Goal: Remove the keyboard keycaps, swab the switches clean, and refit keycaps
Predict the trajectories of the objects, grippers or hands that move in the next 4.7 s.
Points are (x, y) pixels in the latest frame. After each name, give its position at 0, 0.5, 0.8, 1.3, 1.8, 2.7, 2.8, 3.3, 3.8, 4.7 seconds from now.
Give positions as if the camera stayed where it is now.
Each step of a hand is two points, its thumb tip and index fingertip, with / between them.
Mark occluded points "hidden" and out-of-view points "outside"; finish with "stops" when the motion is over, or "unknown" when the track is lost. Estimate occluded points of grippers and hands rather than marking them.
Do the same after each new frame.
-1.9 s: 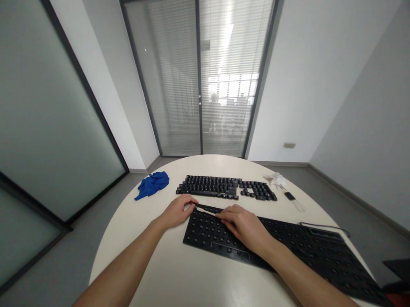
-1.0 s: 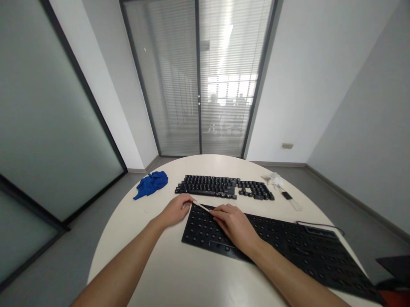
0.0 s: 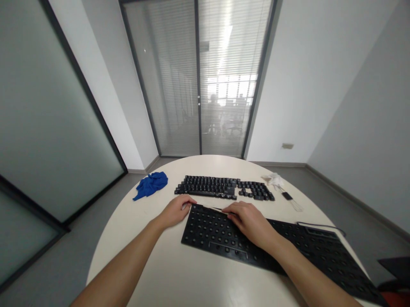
white cleaning swab: (215, 210) (209, 213) (209, 216) (210, 226) (213, 237) (197, 234) (197, 234) (202, 234) (208, 236) (211, 238)
right hand: (229, 215)/(222, 214) (223, 220)/(214, 219) (225, 221)/(215, 222) (227, 227)/(218, 229) (230, 235)/(222, 239) (214, 238)/(204, 240) (216, 238)/(206, 240) (221, 238)/(212, 241) (228, 239)/(217, 240) (234, 241)/(224, 244)

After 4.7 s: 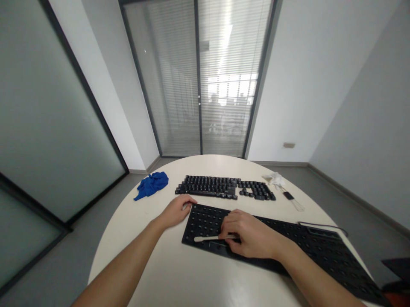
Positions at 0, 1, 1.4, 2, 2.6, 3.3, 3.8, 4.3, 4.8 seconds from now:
white cleaning swab: (210, 238) (201, 228) (202, 220) (207, 212) (207, 215) (212, 223) (214, 231) (217, 244) (214, 236)
right hand: (233, 241)/(223, 244) (217, 234)/(209, 234) (218, 227)/(209, 226) (220, 221)/(212, 219) (221, 222)/(213, 220) (229, 228)/(222, 229) (236, 236)/(224, 237) (239, 244)/(228, 247) (233, 233)/(227, 237)

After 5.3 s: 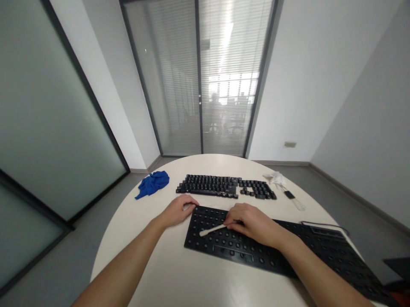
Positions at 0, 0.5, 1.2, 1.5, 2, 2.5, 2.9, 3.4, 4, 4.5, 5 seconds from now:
white cleaning swab: (214, 229) (216, 211) (212, 215) (212, 217) (222, 211) (213, 220) (224, 213) (219, 215) (217, 217) (218, 220) (219, 225)
right hand: (228, 225)/(226, 228) (230, 218)/(228, 218) (227, 220)/(224, 221) (227, 222)/(223, 222) (240, 218)/(229, 216) (230, 224)/(221, 224) (242, 219)/(231, 218) (234, 220)/(225, 219) (232, 222)/(223, 222) (235, 225)/(225, 225) (240, 230)/(227, 228)

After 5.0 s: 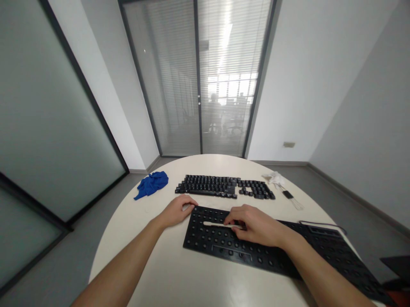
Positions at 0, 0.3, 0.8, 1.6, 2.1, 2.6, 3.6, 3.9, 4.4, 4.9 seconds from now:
white cleaning swab: (218, 224) (219, 228) (221, 232) (224, 229) (221, 218) (222, 211) (217, 228) (218, 223) (220, 211) (211, 212)
right hand: (238, 229)/(225, 228) (241, 233)/(227, 231) (243, 236)/(228, 234) (245, 231)/(232, 230) (237, 220)/(228, 220) (236, 215)/(229, 214) (235, 229)/(225, 229) (232, 223)/(226, 224) (233, 216)/(227, 215) (225, 217)/(219, 217)

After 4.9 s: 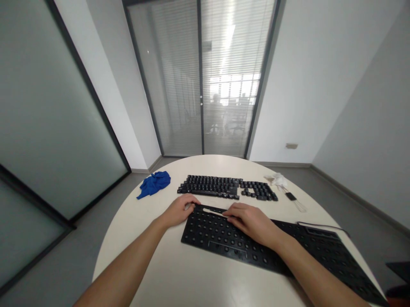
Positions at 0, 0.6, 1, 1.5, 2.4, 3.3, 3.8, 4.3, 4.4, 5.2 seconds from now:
white cleaning swab: (215, 212) (219, 208) (217, 210) (218, 210) (219, 210) (218, 210) (217, 214) (213, 219) (214, 220) (212, 226)
right hand: (229, 218)/(222, 218) (232, 215)/(225, 214) (230, 216)/(223, 216) (232, 217)/(224, 216) (233, 216)/(225, 216) (232, 218)/(223, 217) (232, 222)/(224, 222) (228, 226)/(220, 225) (229, 226)/(220, 225) (228, 230)/(220, 232)

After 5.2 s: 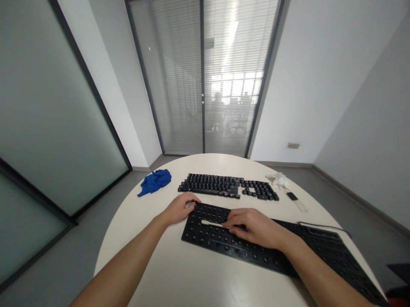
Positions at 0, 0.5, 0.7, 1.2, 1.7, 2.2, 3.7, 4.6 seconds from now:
white cleaning swab: (215, 224) (217, 226) (217, 228) (220, 231) (223, 235) (224, 234) (221, 217) (225, 212)
right hand: (231, 230)/(223, 230) (234, 230)/(225, 231) (235, 231)/(226, 232) (239, 234)/(228, 236) (247, 241)/(237, 241) (246, 239)/(238, 240) (239, 224)/(232, 225) (240, 219)/(235, 221)

